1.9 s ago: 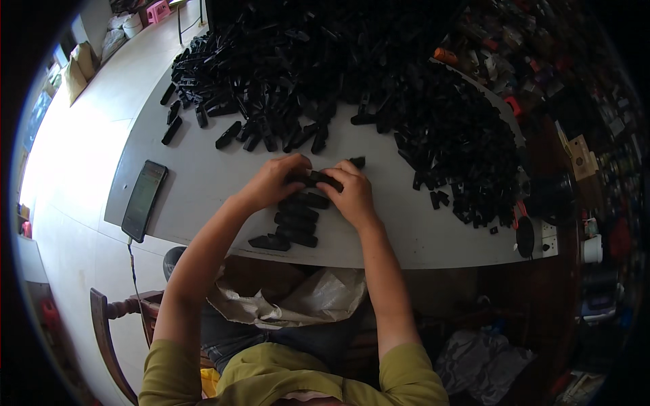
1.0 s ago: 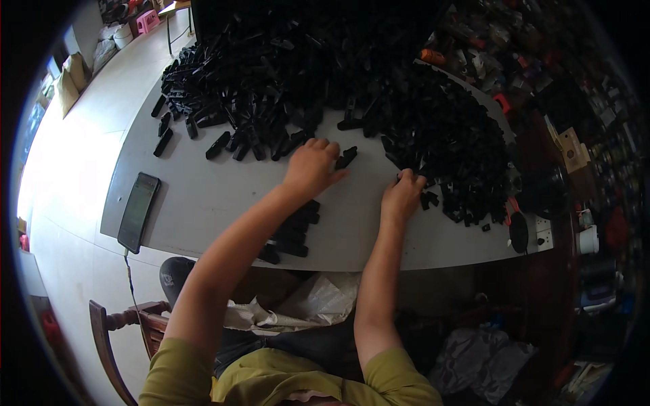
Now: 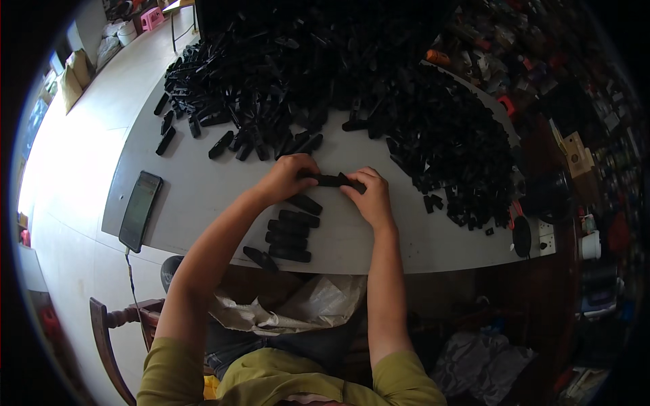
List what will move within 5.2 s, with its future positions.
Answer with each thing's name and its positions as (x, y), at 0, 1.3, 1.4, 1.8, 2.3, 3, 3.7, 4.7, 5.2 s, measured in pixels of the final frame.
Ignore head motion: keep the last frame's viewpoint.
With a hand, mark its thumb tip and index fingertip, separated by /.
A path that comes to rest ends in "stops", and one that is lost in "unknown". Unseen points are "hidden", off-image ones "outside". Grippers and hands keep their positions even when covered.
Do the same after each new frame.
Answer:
long black plastic clip: (323, 180) (311, 199) (311, 199) (311, 199) (311, 199) (311, 199) hidden hidden hidden
long black plastic clip: hidden (307, 156) (308, 166) (308, 173) (322, 188) (322, 188) hidden hidden hidden
small black plastic cap: hidden (364, 158) (342, 158) (336, 177) hidden hidden hidden hidden hidden
long black plastic clip: hidden hidden (296, 139) (296, 139) (301, 139) (319, 164) (293, 223) hidden hidden
small black plastic cap: hidden hidden (393, 168) (393, 168) (395, 168) (350, 167) hidden hidden hidden
long black plastic clip: hidden hidden hidden hidden hidden hidden hidden (299, 165) (281, 210)
left hand: (313, 183)/(316, 173) (312, 162)/(313, 146) (307, 171)/(309, 159) (301, 177)/(305, 166) (297, 152)/(295, 142) (307, 169)/(313, 158) (285, 243)/(285, 212) (285, 169)/(284, 131) (272, 218)/(276, 186)
right hand: (342, 188)/(345, 173) (360, 158)/(360, 146) (343, 162)/(341, 149) (328, 182)/(331, 170) (386, 171)/(393, 158) (338, 171)/(342, 159) (299, 225)/(295, 202) (371, 167)/(389, 150) (340, 161)/(344, 152)

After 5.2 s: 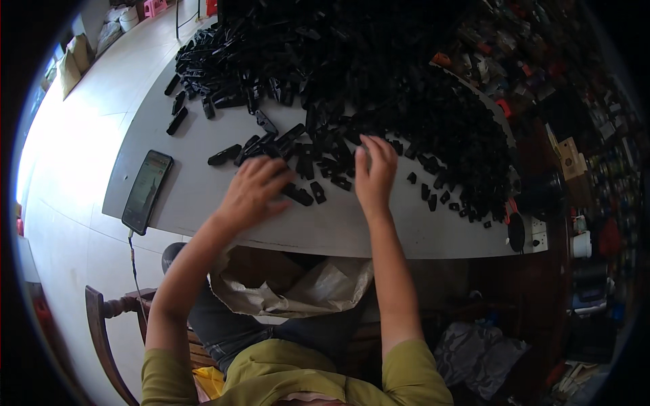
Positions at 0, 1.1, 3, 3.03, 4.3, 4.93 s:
long black plastic clip: (297, 194) (291, 230) (300, 248) (300, 248) hidden hidden
long black plastic clip: hidden hidden (260, 187) (261, 188) (293, 230) (293, 230)
small black plastic cap: hidden hidden hidden hidden (328, 167) (334, 192)
left hand: (286, 202)/(293, 170) (282, 238)/(289, 223) (262, 194)/(264, 177) (262, 196)/(265, 179) (275, 181)/(285, 160) (271, 201)/(272, 187)
right hand: (357, 149)/(360, 141) (305, 236)/(303, 219) (300, 203)/(304, 189) (300, 209)/(303, 195) (331, 175)/(329, 159) (328, 198)/(325, 186)

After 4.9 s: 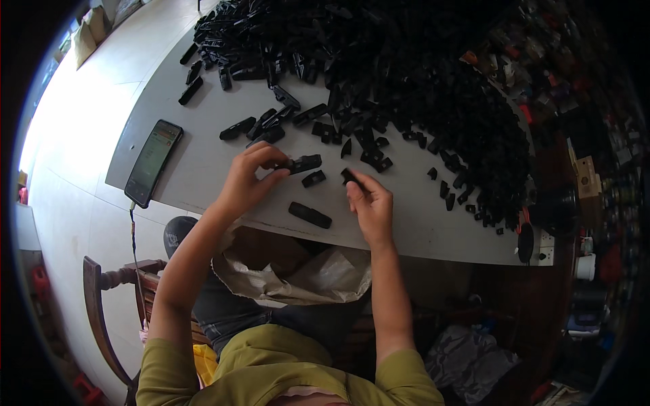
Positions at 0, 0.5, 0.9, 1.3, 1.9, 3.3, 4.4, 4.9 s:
long black plastic clip: (299, 164) (306, 199) hidden hidden hidden hidden hidden hidden
small black plastic cap: (351, 179) (340, 207) hidden hidden hidden hidden hidden hidden
long black plastic clip: (266, 139) (266, 139) (266, 139) (286, 178) (301, 189) (305, 216) stops
small black plastic cap: (314, 179) (314, 179) (314, 179) (319, 178) (330, 196) hidden hidden hidden
long black plastic clip: hidden hidden hidden (284, 125) (284, 125) (305, 178) (302, 195) (302, 195)
long black plastic clip: (238, 129) (238, 129) (238, 129) (238, 129) (238, 129) (238, 129) (301, 167) (299, 183)
left hand: (284, 182)/(286, 168) (294, 203)/(298, 191) (282, 186)/(283, 172) (284, 183)/(285, 172) (295, 199)/(299, 186) (297, 184)/(298, 172) (290, 175)/(296, 162) (307, 124)/(305, 108)
right hand: (344, 185)/(343, 172) (329, 211)/(330, 194) (325, 188)/(319, 167) (310, 180)/(311, 166) (316, 201)/(319, 185) (313, 186)/(318, 172) (327, 179)/(326, 161) (326, 147)/(339, 135)

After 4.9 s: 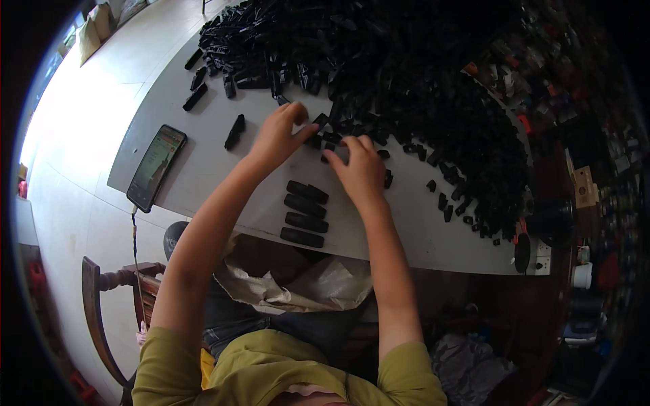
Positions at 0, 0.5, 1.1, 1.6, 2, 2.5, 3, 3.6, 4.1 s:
long black plastic clip: (316, 125) (297, 155) (305, 170) (301, 175) (300, 186) stops
small black plastic cap: hidden (353, 150) (335, 163) (331, 183) hidden hidden hidden hidden hidden
long black plastic clip: (235, 132) (235, 132) (235, 132) (235, 132) (235, 132) (281, 160) (289, 166) (295, 178) (295, 178)
long black plastic clip: (285, 104) (285, 104) (285, 104) (285, 104) (285, 104) (285, 104) (285, 104) (300, 107) (301, 149)
left hand: (309, 134)/(307, 119) (287, 162)/(289, 143) (296, 175)/(305, 162) (290, 183)/(296, 171) (280, 172)/(285, 164) (278, 164)/(282, 149) (282, 172)/(287, 160) (290, 120)/(296, 104) (290, 154)/(296, 144)
right hand: (328, 158)/(340, 146) (354, 152)/(347, 139) (331, 165)/(327, 156) (322, 188)/(322, 170) (318, 166)/(314, 149) (303, 163)/(306, 149) (300, 174)/(300, 159) (333, 161)/(339, 152) (323, 164)/(327, 149)

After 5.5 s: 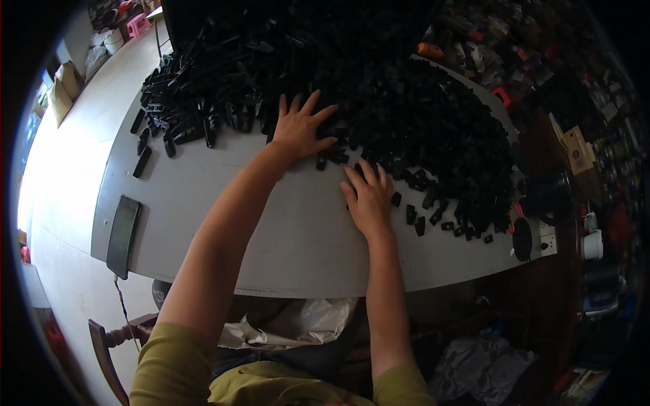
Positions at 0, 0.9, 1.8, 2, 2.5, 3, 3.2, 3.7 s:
long black plastic clip: hidden (247, 202) (260, 263) (263, 266) (265, 272) hidden hidden hidden
small black plastic cap: hidden (190, 230) (190, 230) (190, 230) (190, 230) (194, 228) (237, 226) hidden
left hand: (333, 135)/(333, 105) (238, 210)/(249, 190) (247, 268)/(246, 255) (254, 273)/(251, 260) (258, 282)/(256, 268) (223, 306)/(221, 303) (187, 264)/(187, 256) (229, 246)/(231, 232)
right hand: (342, 186)/(347, 168) (272, 227)/(267, 203) (284, 274)/(284, 261) (286, 276)/(287, 260) (276, 280)/(275, 266) (203, 239)/(189, 223) (243, 238)/(234, 221) (300, 219)/(295, 206)

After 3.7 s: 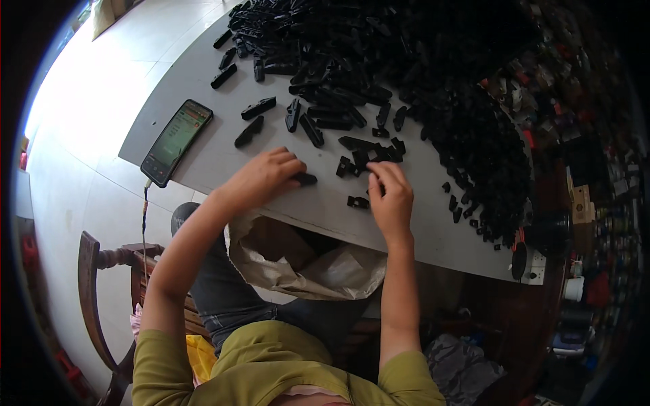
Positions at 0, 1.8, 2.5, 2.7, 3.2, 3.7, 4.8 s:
long black plastic clip: (300, 179) (309, 205) hidden hidden hidden hidden hidden
long black plastic clip: (249, 131) (249, 131) (249, 131) (248, 132) (316, 201) (315, 204) (311, 218)
long black plastic clip: (312, 130) (312, 130) (312, 130) (312, 130) (312, 130) (312, 130) (314, 187)
small black plastic cap: hidden hidden hidden hidden (339, 163) (339, 163) (337, 189)
left hand: (293, 183)/(300, 170) (294, 208)/(300, 195) (285, 196)/(286, 182) (249, 140)/(242, 126) (309, 203)/(312, 194) (306, 209)/(311, 195) (308, 195)/(314, 183)
right hand: (372, 176)/(372, 164) (323, 218)/(329, 200) (348, 167)/(354, 159) (347, 160)/(351, 162) (338, 190)/(334, 168) (330, 212)/(338, 201) (335, 194)/(340, 180)

